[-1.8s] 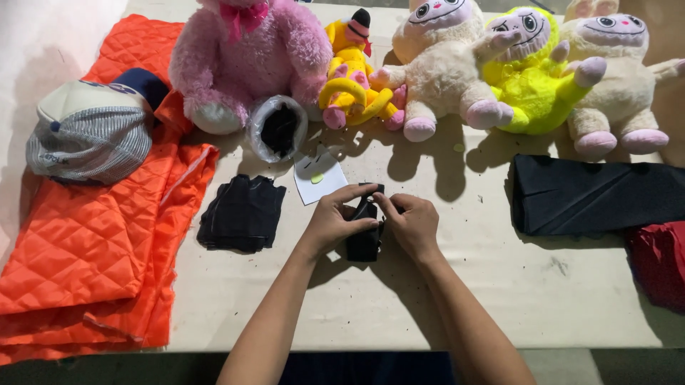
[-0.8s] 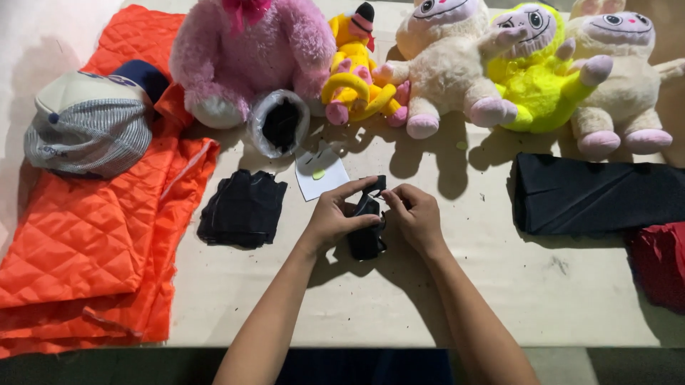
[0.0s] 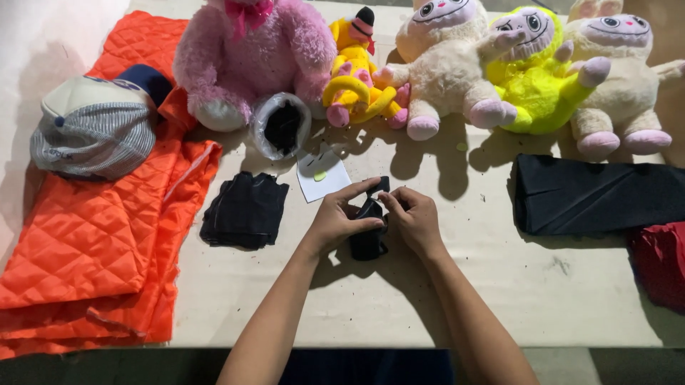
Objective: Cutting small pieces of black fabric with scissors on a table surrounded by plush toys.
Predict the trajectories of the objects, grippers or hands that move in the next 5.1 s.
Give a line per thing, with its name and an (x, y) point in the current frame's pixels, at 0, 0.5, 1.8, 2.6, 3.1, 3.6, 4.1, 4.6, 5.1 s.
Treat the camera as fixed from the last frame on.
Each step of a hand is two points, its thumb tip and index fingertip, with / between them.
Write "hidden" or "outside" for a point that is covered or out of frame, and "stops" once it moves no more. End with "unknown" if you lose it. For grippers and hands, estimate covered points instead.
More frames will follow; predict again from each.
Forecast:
small black fabric piece: (368, 232) (368, 233) (361, 231) (372, 224) (365, 211) (371, 228) (373, 187) (365, 200) (374, 179)
black thread snips: (382, 199) (382, 202) (395, 200) (414, 187) (408, 191) (400, 196) (415, 185) (399, 204) (406, 188)
left hand: (382, 226)/(378, 179) (384, 228)/(379, 178) (325, 163)/(313, 132) (382, 217)/(375, 186) (364, 201)/(360, 176) (382, 221)/(376, 176) (322, 176)/(333, 156) (347, 182)/(354, 168) (377, 195)/(370, 196)
right hand: (383, 192)/(387, 207) (381, 195)/(384, 209) (373, 214)/(376, 207) (396, 196)/(395, 187) (398, 200)/(388, 187) (386, 207)/(385, 201) (396, 196)/(396, 191) (378, 212)/(382, 208) (384, 192)/(388, 193)

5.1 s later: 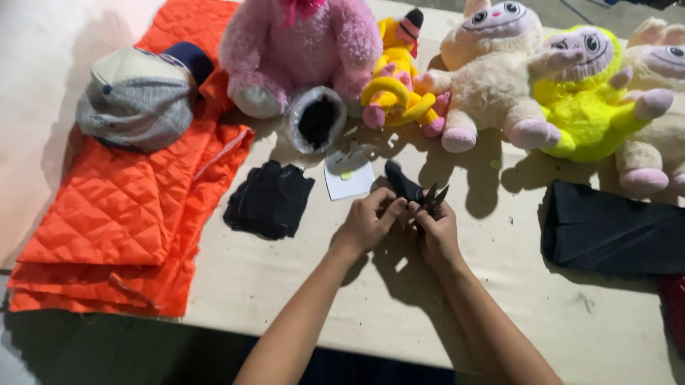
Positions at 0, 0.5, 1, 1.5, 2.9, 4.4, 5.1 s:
small black fabric piece: (404, 186) (392, 175) (390, 184) (404, 178) (394, 176) (376, 172) (391, 172)
black thread snips: (435, 199) (434, 182) (427, 186) (428, 197) (432, 195) (400, 194) (408, 193)
left hand: (405, 203)/(397, 203) (384, 167)/(385, 165) (395, 173)/(375, 136) (391, 176)/(397, 159) (391, 172)/(394, 160) (384, 168)/(373, 151) (402, 184)/(386, 153)
right hand: (411, 200)/(415, 202) (416, 186)/(423, 194) (408, 191)/(413, 195) (412, 194)/(412, 191) (427, 199)/(419, 194) (411, 195)/(388, 199) (417, 191)/(399, 208)

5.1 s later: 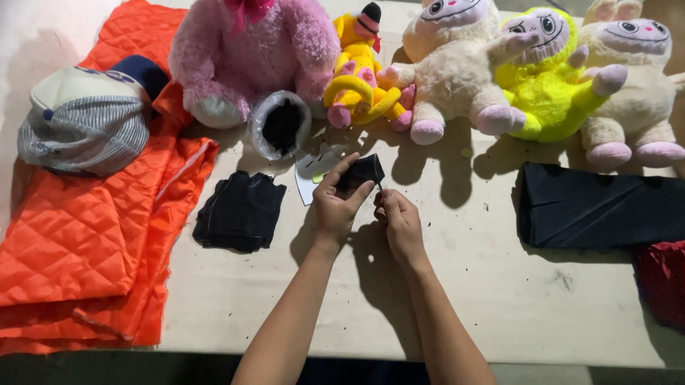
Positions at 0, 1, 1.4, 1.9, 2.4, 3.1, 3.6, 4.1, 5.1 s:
black thread snips: (381, 191) (380, 192) (378, 191) (377, 191) (383, 192) (385, 192) (384, 193) (388, 193) (395, 192)
left hand: (373, 182)/(354, 153) (372, 184)/(335, 141) (369, 183)/(331, 141) (368, 180)/(332, 137) (375, 189)/(343, 141) (379, 191)/(344, 142) (381, 193)/(345, 143) (384, 196)/(347, 144) (388, 198)/(351, 149)
right hand: (390, 188)/(374, 207) (388, 189)/(374, 207) (385, 190)/(371, 207) (386, 192)/(370, 206) (390, 188)/(373, 205) (390, 186)/(376, 207) (391, 188)/(377, 208) (392, 187)/(381, 209) (404, 184)/(388, 204)

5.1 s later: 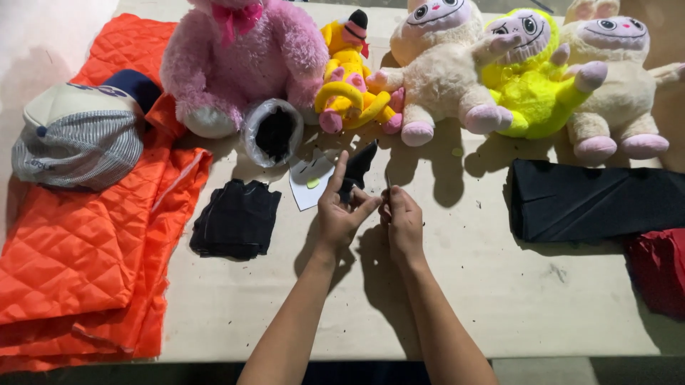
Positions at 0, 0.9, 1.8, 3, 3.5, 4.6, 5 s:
small black fabric piece: (359, 169) (374, 204) (339, 183) (349, 188) stops
black thread snips: (389, 194) (405, 188) (375, 199) stops
left hand: (381, 200)/(343, 153) (385, 193)/(392, 198) (345, 176)/(330, 162) (366, 192)/(346, 160) (356, 184)/(335, 159) (362, 189)/(337, 156) (364, 187)/(337, 151)
right hand: (396, 186)/(382, 206) (387, 198)/(385, 192) (385, 193)/(363, 205) (378, 192)/(369, 214) stops

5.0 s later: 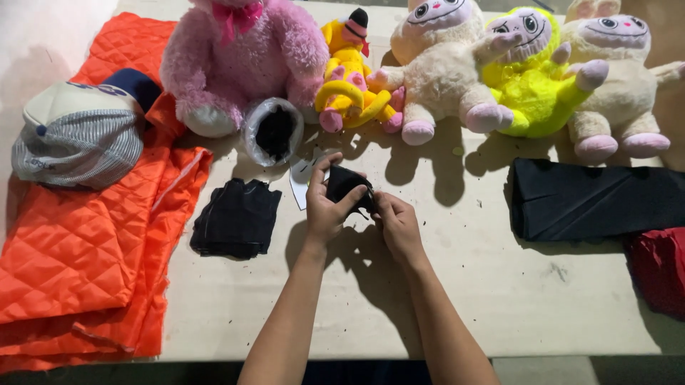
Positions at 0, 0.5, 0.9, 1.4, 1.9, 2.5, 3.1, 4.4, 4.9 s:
small black fabric piece: (349, 187) (350, 193) (350, 196) (349, 195) (347, 194) (345, 197) (356, 200) (344, 213) (356, 206)
black thread snips: (374, 198) (374, 198) (374, 201) (372, 201) (372, 197) (373, 192) (388, 192) (329, 121) (414, 153)
left hand: (364, 186)/(338, 150) (364, 192)/(338, 149) (370, 202)/(345, 153) (366, 195)/(340, 146) (364, 196)/(339, 150) (361, 201)/(339, 149) (364, 207)/(354, 159) (341, 185)/(344, 168) (347, 185)/(347, 155)
right hand: (380, 192)/(371, 214) (382, 191)/(374, 214) (380, 191)/(373, 215) (378, 191)/(375, 217) (378, 191)/(371, 215) (383, 189)/(372, 213) (376, 201)/(377, 200) (324, 124)/(315, 109) (405, 152)/(387, 158)

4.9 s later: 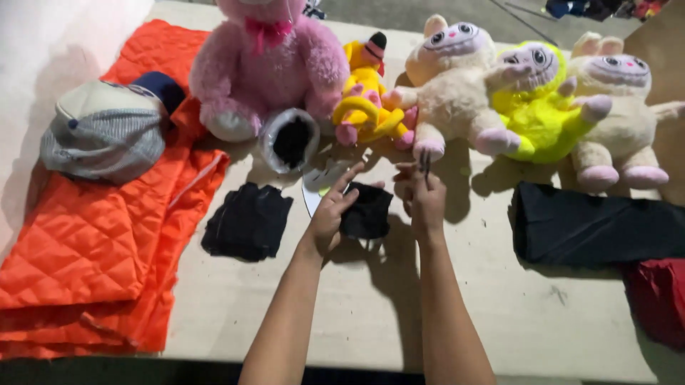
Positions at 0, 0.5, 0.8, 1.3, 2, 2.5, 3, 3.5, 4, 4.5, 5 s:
black thread snips: (425, 165) (417, 188) (416, 187) (373, 192) (372, 193) stops
left hand: (359, 191)/(361, 162) (361, 193)/(354, 163) (366, 193)/(364, 188) (358, 187)/(360, 187) (361, 193)/(364, 191) (362, 194)/(365, 191) (364, 195)/(367, 191) (363, 196)/(366, 193) stops
right hand: (416, 164)/(398, 168) (382, 198)/(387, 195) (383, 198)/(386, 195) (381, 191)/(369, 199) (379, 193)/(369, 202) (375, 195)/(367, 201) (377, 196)/(369, 203) stops

